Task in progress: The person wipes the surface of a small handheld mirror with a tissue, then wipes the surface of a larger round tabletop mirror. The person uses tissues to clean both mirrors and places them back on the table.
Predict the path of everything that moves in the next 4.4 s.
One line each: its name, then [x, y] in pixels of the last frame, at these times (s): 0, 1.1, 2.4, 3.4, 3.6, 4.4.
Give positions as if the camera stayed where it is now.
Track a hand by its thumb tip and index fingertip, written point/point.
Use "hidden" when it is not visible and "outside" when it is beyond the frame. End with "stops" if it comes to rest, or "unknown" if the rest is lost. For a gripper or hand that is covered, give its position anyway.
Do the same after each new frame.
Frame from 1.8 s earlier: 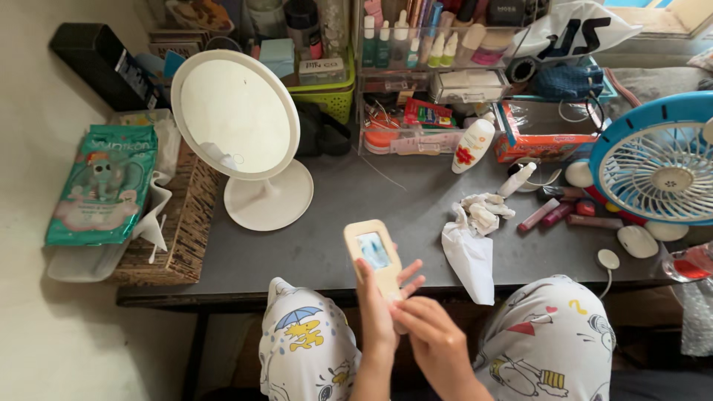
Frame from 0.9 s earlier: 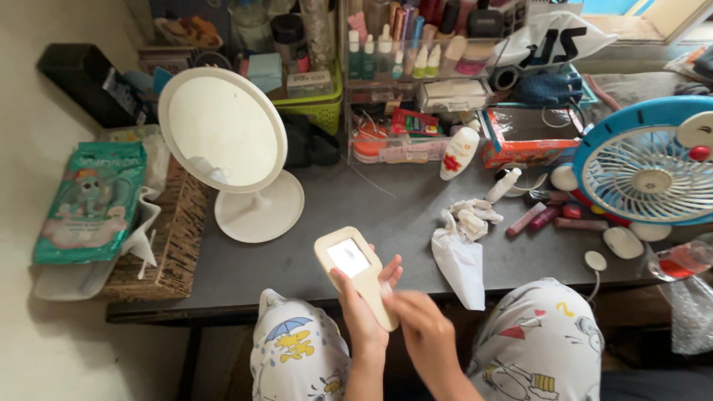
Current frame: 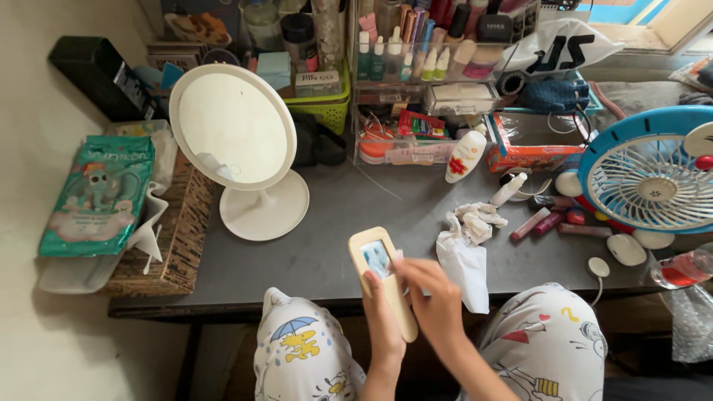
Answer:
small cream handheld mirror: [382, 273] [400, 277] [401, 281] [405, 278] [400, 276] [394, 274]
small crumpled tissue wad: [398, 256] [402, 229] [515, 222] [498, 245] stops
small white spray bottle: [509, 189] [509, 189] [509, 189] [544, 193] [531, 214] [432, 264]
left hand: [365, 275]/[387, 256] [424, 300]/[409, 262] [416, 301]/[380, 251] [414, 296]/[419, 276] [412, 296]/[415, 275] [405, 292]/[399, 266]
right hand: [410, 279]/[401, 264] [416, 249]/[404, 233] [520, 230]/[519, 219] [554, 185]/[529, 178] [534, 219]/[523, 178] [431, 273]/[416, 243]

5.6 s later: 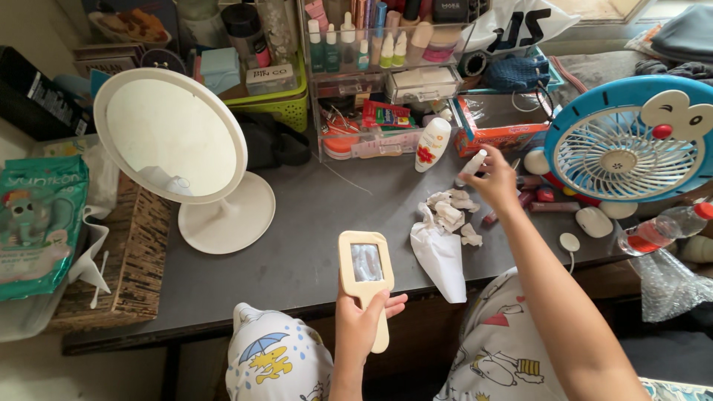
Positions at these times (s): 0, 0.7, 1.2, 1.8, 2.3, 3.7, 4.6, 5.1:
small cream handheld mirror: [367, 277] [364, 277] [369, 277] [376, 277] [379, 275] [386, 279] [381, 278] [388, 284]
large white tissue: [440, 256] [421, 258] [394, 272] [382, 270] [388, 265] [393, 274] [389, 298] [447, 292]
left hand: [381, 290]/[371, 267] [379, 291]/[366, 264] [389, 291]/[374, 263] [388, 292]/[374, 252] [393, 295]/[378, 254] [399, 299]/[393, 276] [399, 309]/[378, 260] [401, 307]/[393, 277]
right hand: [462, 176]/[482, 147] [431, 239]/[426, 231] [393, 266]/[390, 247] [393, 257]/[392, 244] [395, 250]/[395, 240] [391, 261]/[411, 242] [387, 302]/[389, 285] [445, 269]/[441, 249]

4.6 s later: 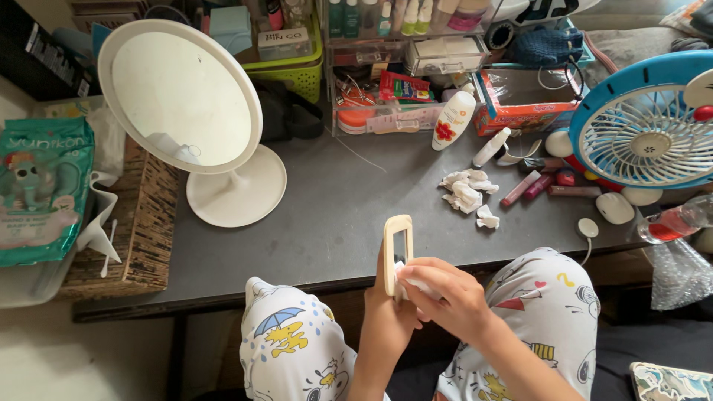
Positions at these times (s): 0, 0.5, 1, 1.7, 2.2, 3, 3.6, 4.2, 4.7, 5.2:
small cream handheld mirror: [397, 261] [403, 267] [398, 266] [389, 268] [392, 270] [410, 269] [402, 267] [396, 264] [399, 259] [368, 258]
large white tissue: [417, 283] [470, 277] [457, 266] [397, 267] [401, 274] [456, 268] [426, 259] [425, 295] [423, 300] [471, 267]
left hand: [414, 293]/[394, 241] [416, 291]/[408, 260] [417, 287]/[412, 262] [411, 291]/[393, 251] [411, 290]/[404, 262] [423, 291]/[412, 257] [417, 290]/[406, 251] [409, 285]/[407, 264] [418, 285]/[412, 262] [399, 275]/[398, 257]
right hand: [403, 285]/[408, 268] [464, 253]/[460, 233] [443, 253]/[444, 239] [401, 259]/[389, 245] [404, 279]/[389, 264] [447, 262]/[436, 252] [420, 246]/[419, 234] [422, 278]/[414, 269] [414, 280]/[405, 272] [466, 244]/[451, 229]

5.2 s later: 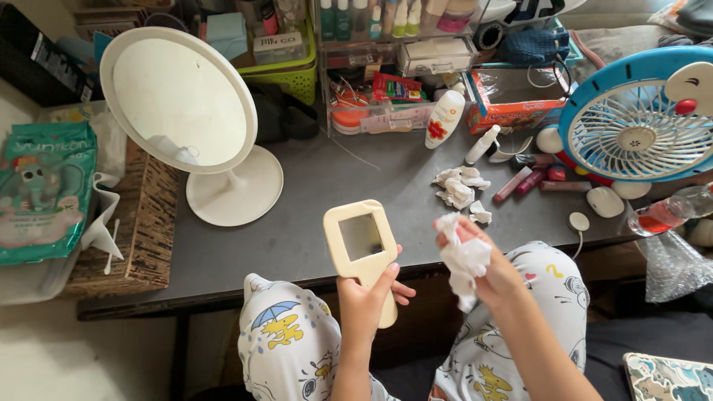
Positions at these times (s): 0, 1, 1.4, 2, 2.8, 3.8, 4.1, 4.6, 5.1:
small cream handheld mirror: [363, 251] [358, 248] [341, 248] [356, 248] [357, 247] [375, 250] [387, 247] [382, 244] [379, 244]
large white tissue: [463, 258] [397, 269] [392, 268] [412, 260] [418, 256] [424, 225] [412, 222] [419, 223] [387, 235]
left hand: [393, 266]/[393, 249] [394, 257]/[383, 243] [376, 253]/[368, 242] [398, 263]/[383, 252] [400, 266]/[384, 249] [400, 256]/[401, 256] [403, 255]/[409, 251] [398, 249]/[403, 247] [399, 253]/[403, 249]
right hand: [458, 236]/[445, 222] [411, 276]/[410, 251] [436, 259]/[428, 258] [432, 248]/[431, 243] [406, 283]/[411, 243] [422, 227]/[423, 205] [417, 236]/[407, 210] [418, 234]/[409, 216] [402, 254]/[386, 245]

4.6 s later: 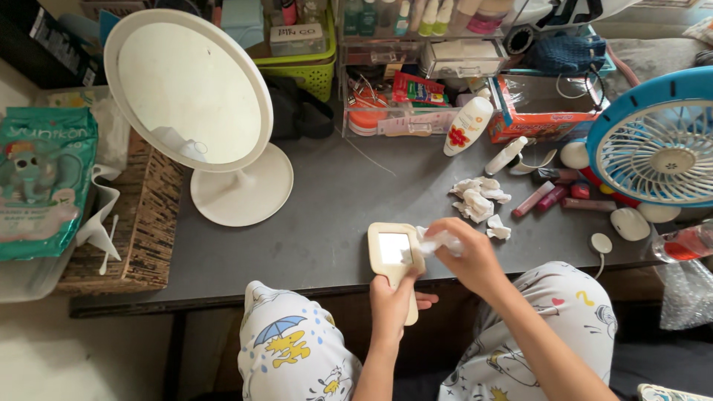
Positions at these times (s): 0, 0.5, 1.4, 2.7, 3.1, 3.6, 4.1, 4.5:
large white tissue: [439, 242] [403, 253] [412, 266] [407, 251] [384, 251] [398, 260] [421, 234] [396, 235]
right hand: [437, 253]/[428, 234] [418, 274]/[402, 263] [419, 273]/[406, 243] [416, 260]/[396, 219] [394, 256]/[373, 213] [408, 260]/[388, 247] [419, 225]/[412, 220] [392, 240]/[385, 227]

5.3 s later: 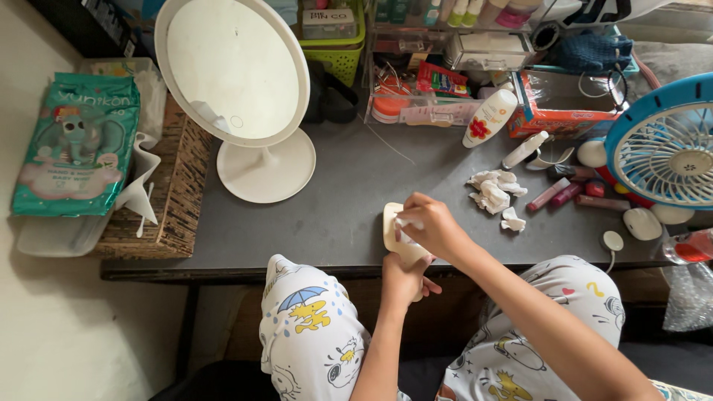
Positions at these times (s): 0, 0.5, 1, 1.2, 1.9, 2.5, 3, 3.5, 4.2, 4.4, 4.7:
large white tissue: [405, 226] [407, 215] [410, 217] [412, 236] [419, 224] [420, 244] [413, 226] [412, 236] [407, 221] stops
right hand: [403, 227]/[396, 220] [407, 217]/[400, 207] [408, 219]/[405, 210] [408, 237]/[403, 229] [427, 225]/[417, 218] [428, 247]/[422, 238] [422, 228]/[415, 219] [417, 235]/[411, 227] [412, 226]/[404, 218] [408, 233]/[401, 226] [406, 225]/[399, 217]

